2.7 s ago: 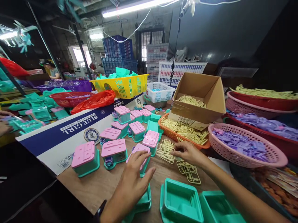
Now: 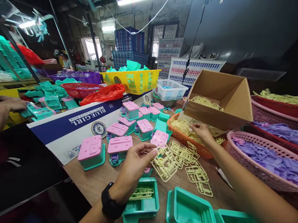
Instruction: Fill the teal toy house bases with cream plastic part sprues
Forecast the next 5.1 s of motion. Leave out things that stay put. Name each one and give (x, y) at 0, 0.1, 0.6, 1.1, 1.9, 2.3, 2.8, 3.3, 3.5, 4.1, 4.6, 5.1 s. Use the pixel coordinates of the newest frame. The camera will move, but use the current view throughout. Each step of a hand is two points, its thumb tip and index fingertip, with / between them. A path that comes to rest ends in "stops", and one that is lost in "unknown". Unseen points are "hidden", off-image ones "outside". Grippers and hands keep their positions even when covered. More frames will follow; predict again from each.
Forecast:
teal toy house base: (192, 208) (192, 208) (192, 208) (192, 208) outside (195, 217) stops
teal toy house base: (235, 217) (235, 217) (235, 217) (235, 217) outside outside stops
bunch of cream sprues: (164, 163) (165, 163) (182, 161) (200, 183) (193, 213) (189, 214) stops
bunch of cream sprues: hidden hidden hidden hidden hidden hidden (195, 168) (185, 156) (182, 154) (183, 155) (175, 143) (169, 145)
left hand: (163, 151)/(157, 148) (163, 151)/(158, 148) (174, 156)/(167, 150) (194, 183)/(186, 171) (180, 210)/(189, 197) (178, 179)/(180, 178) (201, 176)/(193, 176) (194, 162)/(188, 156) (189, 158)/(183, 153) (187, 154)/(180, 154) (173, 141)/(172, 141) (171, 146)/(164, 139)
right hand: (186, 122)/(189, 127) (190, 119)/(193, 124) (198, 162)/(194, 160) (209, 197)/(200, 168) (208, 207)/(196, 191) (203, 177)/(200, 167) (197, 174)/(201, 178) (190, 133)/(193, 133) (197, 134)/(200, 135) (199, 130)/(194, 133) (183, 135)/(182, 141) (189, 121)/(190, 125)

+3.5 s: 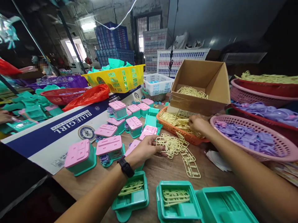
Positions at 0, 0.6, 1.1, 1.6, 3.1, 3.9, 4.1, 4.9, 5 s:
teal toy house base: (226, 207) (226, 207) (226, 207) (226, 207) (234, 211) (237, 215) (235, 209) (222, 199) (222, 202)
bunch of cream sprues: (167, 145) (167, 145) (162, 135) (155, 138) (228, 200) (228, 201) (228, 199) (216, 195) (217, 196)
left hand: (172, 147)/(169, 144) (171, 144)/(165, 145) (159, 133)/(158, 133) (155, 138)/(150, 133) (233, 217)/(225, 195) (220, 202)/(218, 199) (218, 205)/(216, 201) (204, 193)/(205, 197) (203, 192)/(205, 198)
right hand: (186, 123)/(189, 124) (186, 120)/(183, 122) (167, 126)/(169, 133) (175, 112)/(178, 116) (242, 207)/(228, 191) (236, 200)/(223, 188) (234, 200)/(226, 197) (229, 201)/(217, 188) (228, 198)/(221, 198)

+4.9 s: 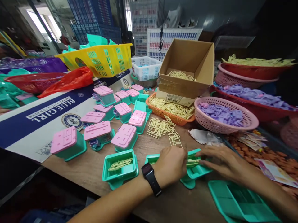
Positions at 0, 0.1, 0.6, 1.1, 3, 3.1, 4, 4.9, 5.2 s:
teal toy house base: (240, 202) (240, 202) (240, 202) (240, 202) (240, 202) (240, 202) (240, 202) (252, 206) (250, 203)
bunch of cream sprues: hidden hidden hidden hidden (141, 124) (142, 124) outside (272, 205) (264, 206)
left hand: (183, 162)/(184, 165) (183, 162)/(184, 166) (184, 163)/(185, 168) (165, 123)/(170, 121) (141, 124)/(140, 123) (143, 124)/(138, 120) (259, 200)/(258, 193) (231, 196)/(241, 199) (236, 203)/(238, 194)
right hand: (201, 165)/(195, 158) (201, 163)/(197, 164) (203, 162)/(197, 160) (202, 156)/(196, 149) (165, 96)/(167, 98) (169, 101)/(171, 102) (285, 203)/(267, 185) (258, 204)/(244, 183) (262, 200)/(250, 197)

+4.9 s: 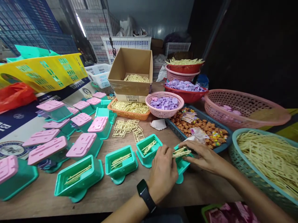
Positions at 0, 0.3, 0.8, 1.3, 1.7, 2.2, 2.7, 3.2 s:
teal toy house base: (183, 160) (181, 158) (179, 162) (173, 159) stops
bunch of cream sprues: (182, 152) (179, 155) (176, 156) (172, 154) stops
small yellow and orange toy figure: hidden hidden hidden hidden hidden (214, 127) (144, 136) hidden
small yellow and orange toy figure: hidden hidden hidden (217, 134) (214, 130) (229, 127) (177, 156) (180, 149)
left hand: (171, 158)/(176, 158) (175, 162)/(177, 155) (163, 157)/(173, 155) (169, 156)/(176, 156) (212, 146)/(212, 148) (209, 131)/(211, 133) (140, 138)/(141, 141) (142, 145)/(143, 149)
right hand: (184, 156)/(178, 146) (186, 153)/(181, 154) (223, 134)/(219, 132) (210, 136)/(216, 136) (211, 133)/(211, 130) (233, 125)/(232, 125) (180, 154)/(178, 156) (183, 151)/(181, 149)

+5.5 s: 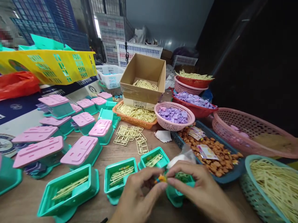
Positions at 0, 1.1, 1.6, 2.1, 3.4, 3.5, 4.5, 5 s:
printed sticker sheet: hidden hidden hidden hidden (69, 183) (76, 181) hidden hidden
printed sticker sheet: hidden hidden hidden (205, 156) (205, 156) (205, 156) (205, 156) (199, 165)
left hand: (164, 182)/(166, 172) (70, 184)/(80, 179) (79, 181)/(84, 171) (133, 191)/(127, 161) (77, 177)/(83, 175) (77, 179)/(86, 174) (83, 176)/(89, 178) (83, 176)/(85, 179)

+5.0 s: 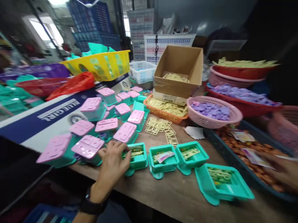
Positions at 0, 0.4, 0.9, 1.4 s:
printed sticker sheet: (164, 157) (167, 153) (163, 154) (159, 154)
printed sticker sheet: (245, 165) (238, 172) (229, 180) (230, 181)
left hand: (127, 151)/(127, 153) (168, 160)/(168, 162) (175, 160)/(178, 163) (226, 188)/(216, 183)

